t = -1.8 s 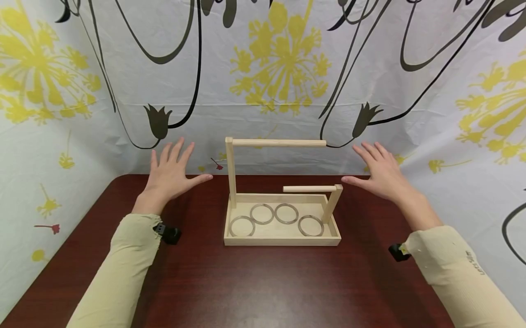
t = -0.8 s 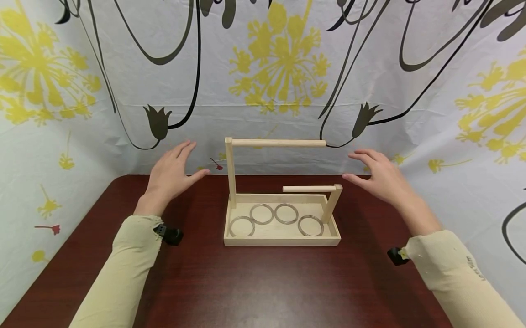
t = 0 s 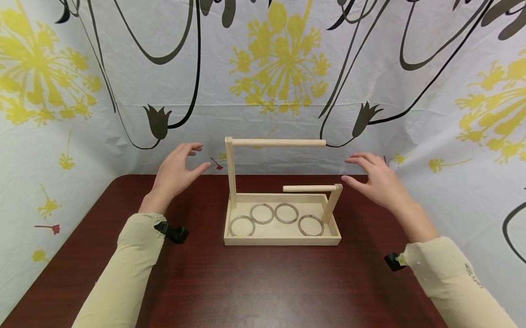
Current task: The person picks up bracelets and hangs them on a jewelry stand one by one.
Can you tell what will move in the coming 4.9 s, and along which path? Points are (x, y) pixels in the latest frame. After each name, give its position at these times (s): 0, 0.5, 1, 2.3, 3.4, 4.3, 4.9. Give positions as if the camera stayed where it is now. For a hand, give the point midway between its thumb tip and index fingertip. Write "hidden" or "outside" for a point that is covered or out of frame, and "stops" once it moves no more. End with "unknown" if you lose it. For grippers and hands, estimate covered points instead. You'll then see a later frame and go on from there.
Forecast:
left hand: (210, 155) (220, 149) (230, 147) (233, 144) stops
right hand: (349, 170) (344, 173) (339, 179) (315, 200) (280, 211) (261, 212) (263, 206)

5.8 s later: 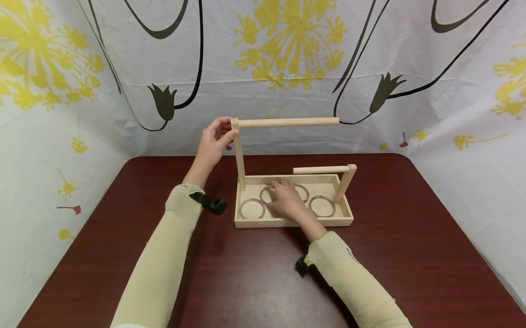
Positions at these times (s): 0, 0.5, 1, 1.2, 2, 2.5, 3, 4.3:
translucent pale pink bracelet: (272, 196) (270, 195) (266, 193) (264, 192) (260, 189) (262, 185) (270, 178) (295, 153)
right hand: (271, 193) (269, 191) (265, 191) (264, 191) (263, 189) (266, 183) (274, 179) (302, 154)

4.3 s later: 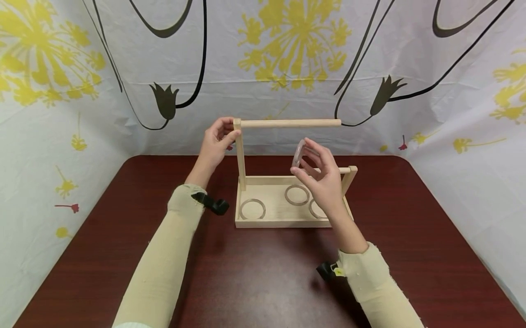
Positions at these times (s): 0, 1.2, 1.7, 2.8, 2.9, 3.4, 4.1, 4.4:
translucent pale pink bracelet: (299, 154) (332, 140) (344, 136) (339, 129) (338, 128) (332, 126) (326, 124) (322, 124)
right hand: (304, 155) (337, 139) (349, 135) (345, 129) (343, 128) (339, 125) (332, 127) (327, 128)

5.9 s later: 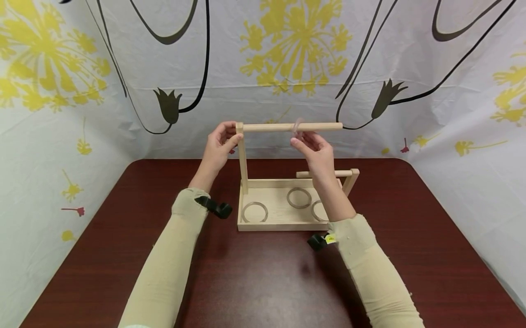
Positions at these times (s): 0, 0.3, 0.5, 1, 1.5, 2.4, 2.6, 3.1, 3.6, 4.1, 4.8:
translucent pale pink bracelet: (297, 128) (294, 129) (292, 130) (289, 133) stops
right hand: (302, 133) (300, 134) (298, 134) (295, 136) (296, 137) (301, 138) (302, 138) (305, 140) (307, 144) (305, 148) (299, 154)

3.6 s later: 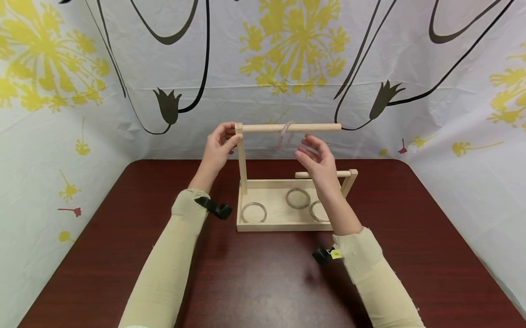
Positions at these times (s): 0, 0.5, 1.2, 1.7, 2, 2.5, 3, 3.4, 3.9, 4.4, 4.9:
right hand: (306, 144) (304, 148) (298, 154) (290, 158) (286, 161) (278, 168) (272, 176) (266, 184) (263, 192) (264, 198) (264, 203)

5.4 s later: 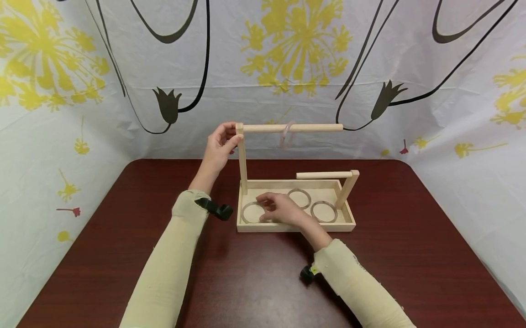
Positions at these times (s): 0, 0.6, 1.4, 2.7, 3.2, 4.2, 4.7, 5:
translucent pale pink bracelet: (255, 213) (255, 211) (255, 208) (259, 201) (259, 200) (259, 200) (262, 195) (264, 193)
right hand: (262, 209) (258, 210) (257, 207) (258, 200) (259, 199) (264, 198) (265, 194) (268, 192)

